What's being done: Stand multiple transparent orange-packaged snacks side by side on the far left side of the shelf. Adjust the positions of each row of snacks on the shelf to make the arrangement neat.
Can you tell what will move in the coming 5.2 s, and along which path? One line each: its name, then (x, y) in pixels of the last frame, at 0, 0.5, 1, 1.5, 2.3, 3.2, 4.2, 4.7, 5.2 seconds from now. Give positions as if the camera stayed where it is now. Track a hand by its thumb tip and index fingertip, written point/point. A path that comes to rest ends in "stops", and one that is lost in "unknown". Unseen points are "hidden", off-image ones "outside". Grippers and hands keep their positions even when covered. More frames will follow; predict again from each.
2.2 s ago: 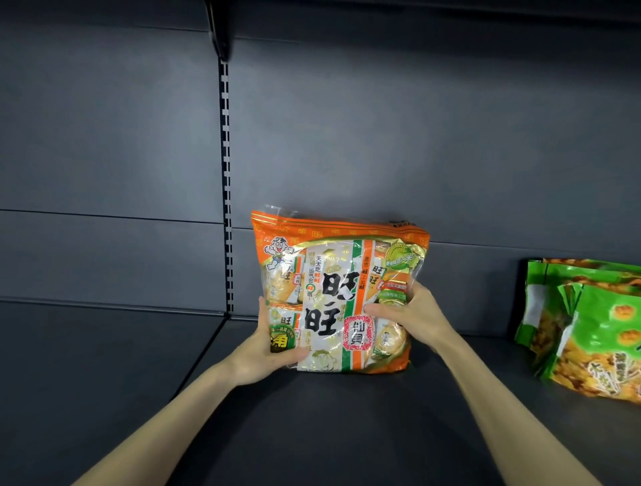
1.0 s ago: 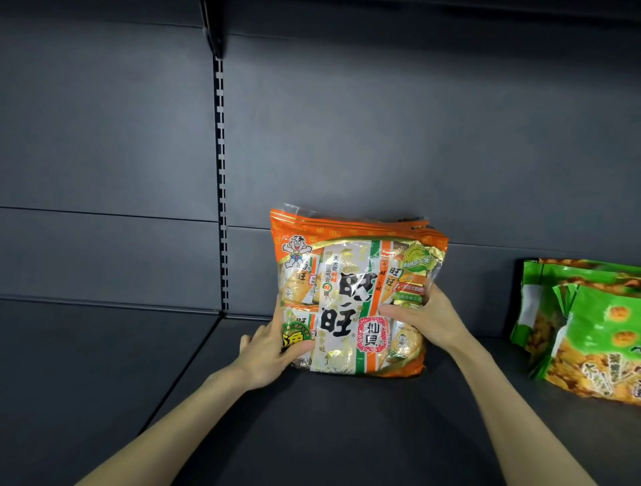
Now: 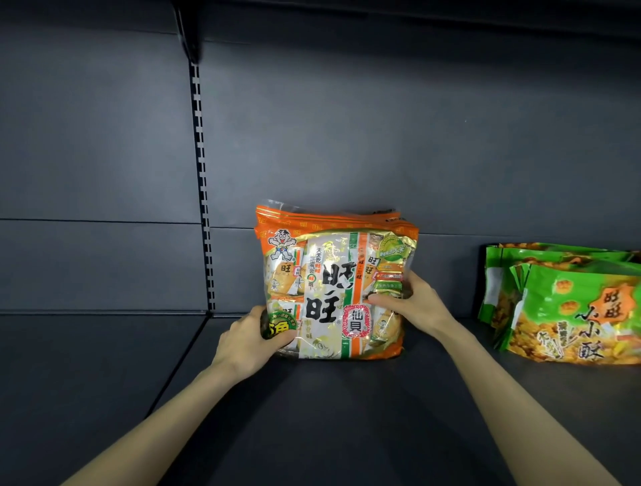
row of green Want Want snack bags: (571, 306) (571, 306) (571, 306) (552, 305) (543, 307) (509, 307) (525, 306) (510, 307) (519, 306)
left hand: (295, 327)/(271, 312) (317, 322)/(303, 318) (532, 356)/(498, 327) (567, 335)/(499, 291) (564, 330)/(510, 285) (513, 332)/(488, 295) (534, 323)/(503, 286) (512, 324)/(453, 292) (523, 324)/(469, 298)
right hand: (370, 296)/(379, 274) (429, 307)/(435, 282) (627, 317)/(613, 289) outside outside/(602, 247) (589, 294)/(593, 231) (597, 313)/(575, 274) (578, 313)/(564, 275) (589, 313)/(567, 274)

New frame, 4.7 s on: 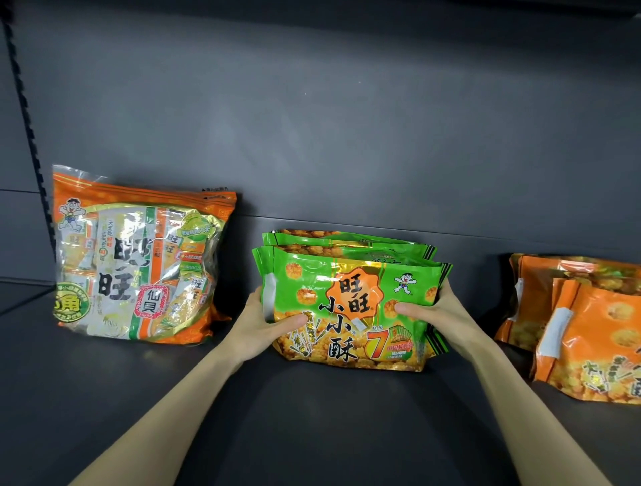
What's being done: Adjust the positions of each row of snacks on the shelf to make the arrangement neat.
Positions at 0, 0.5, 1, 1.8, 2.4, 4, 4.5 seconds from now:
row of orange Want Want snack bags: (596, 331) (596, 331) (596, 331) (596, 331) (622, 334) (582, 329) (567, 327)
left hand: (311, 319)/(287, 282) (314, 319)/(297, 289) (313, 319)/(300, 302) (479, 319)/(452, 294) outside/(577, 274) (621, 358)/(554, 326) (586, 354)/(525, 313)
right hand: (392, 313)/(411, 272) (396, 314)/(417, 272) (394, 312)/(425, 271) (583, 287)/(584, 256) outside outside outside/(622, 308)

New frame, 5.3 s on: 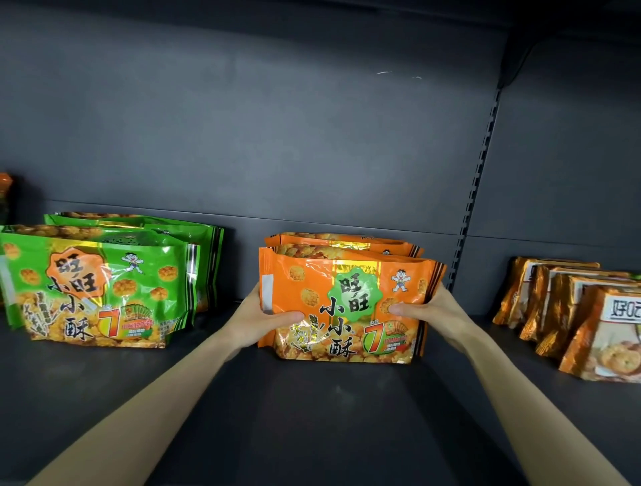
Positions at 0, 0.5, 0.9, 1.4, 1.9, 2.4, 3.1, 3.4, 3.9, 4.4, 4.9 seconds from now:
row of green Want Want snack bags: (98, 284) (98, 284) (98, 284) (98, 284) (98, 284) (98, 284) (98, 284) (102, 282) (126, 281) (120, 280) (114, 281)
left hand: (305, 319)/(292, 285) (311, 329)/(301, 295) (317, 336)/(298, 295) (309, 333)/(293, 298) (292, 325)/(259, 302) (164, 342)/(152, 303) outside (0, 327)/outside (37, 306)/(21, 272) (26, 307)/(42, 254) (9, 305)/(53, 272)
right hand: (390, 311)/(393, 277) (387, 307)/(394, 278) (388, 318)/(394, 286) (388, 317)/(402, 284) (418, 333)/(442, 287) (341, 354)/(356, 313) (112, 347)/(148, 309) (120, 300)/(173, 261) (128, 284)/(194, 262) (133, 293)/(187, 259) (134, 293)/(179, 259)

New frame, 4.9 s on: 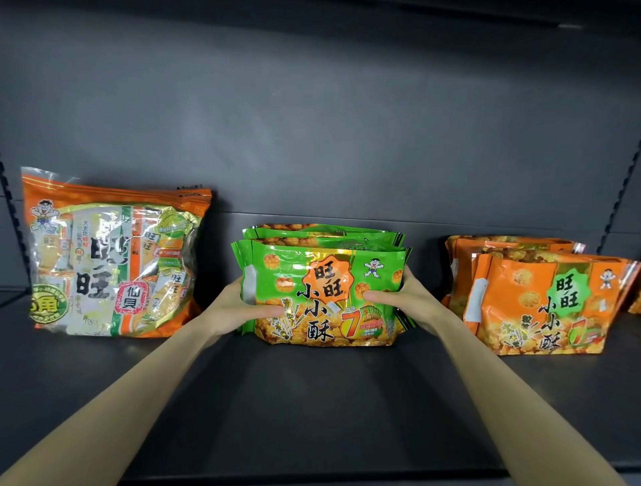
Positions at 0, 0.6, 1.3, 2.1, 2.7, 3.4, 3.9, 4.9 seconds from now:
row of orange walnut cookie packs: (636, 303) (636, 303) (636, 303) (636, 303) (636, 303) (636, 303) (636, 303) (613, 309)
left hand: (291, 314)/(278, 281) (298, 315)/(288, 283) (297, 315)/(287, 286) (285, 317)/(244, 290) (340, 372)/(319, 316) outside outside outside
right hand: (362, 298)/(376, 265) (369, 298)/(384, 264) (366, 297)/(383, 263) (386, 303)/(400, 284) (456, 350)/(457, 312) outside outside outside

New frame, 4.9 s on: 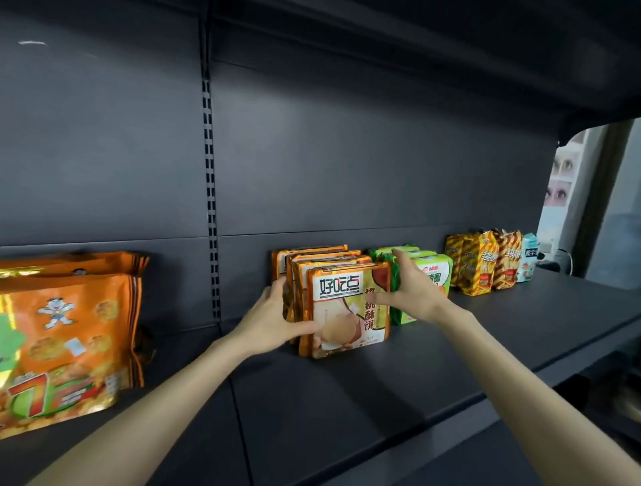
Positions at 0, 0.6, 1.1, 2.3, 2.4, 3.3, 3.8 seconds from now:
row of orange walnut cookie packs: (339, 303) (316, 306) (305, 310) (280, 315) (277, 315) (276, 312) (280, 310)
left hand: (325, 323)/(293, 268) (340, 336)/(303, 275) (331, 335)/(307, 279) (285, 354)/(265, 299) (281, 354)/(262, 300) (276, 357)/(257, 300) (279, 355)/(260, 314)
right hand: (363, 295)/(391, 247) (361, 295)/(360, 258) (364, 311)/(348, 275) (320, 314)/(299, 285) (315, 316)/(296, 285) (310, 320)/(294, 287) (311, 319)/(300, 291)

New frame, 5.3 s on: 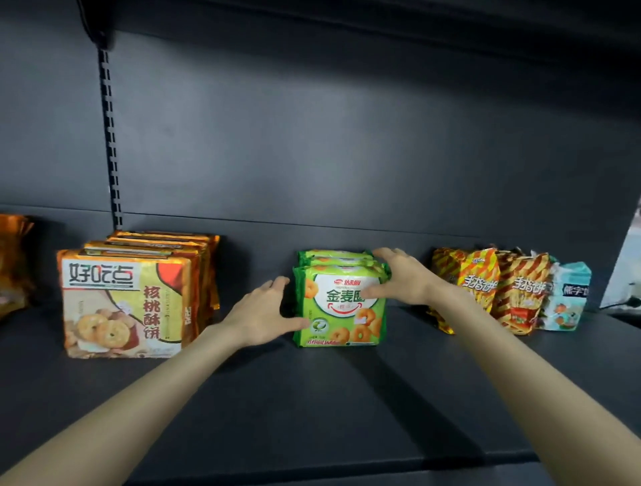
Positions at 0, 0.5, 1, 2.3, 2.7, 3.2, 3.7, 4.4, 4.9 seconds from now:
row of green ring biscuit packs: (340, 302) (342, 301) (340, 300) (298, 299) stops
left hand: (312, 321)/(289, 276) (333, 330)/(314, 281) (325, 333)/(317, 286) (279, 330)/(273, 280) (283, 327)/(275, 283) (285, 326)/(273, 277) (286, 325)/(262, 300) (272, 316)/(253, 316) (379, 280)/(368, 256)
right hand: (360, 294)/(369, 252) (368, 296)/(390, 247) (360, 298)/(364, 251) (317, 297)/(327, 252) (318, 296)/(329, 252) (318, 308)/(334, 255) (313, 303)/(342, 253) (336, 299)/(351, 261) (429, 277)/(434, 253)

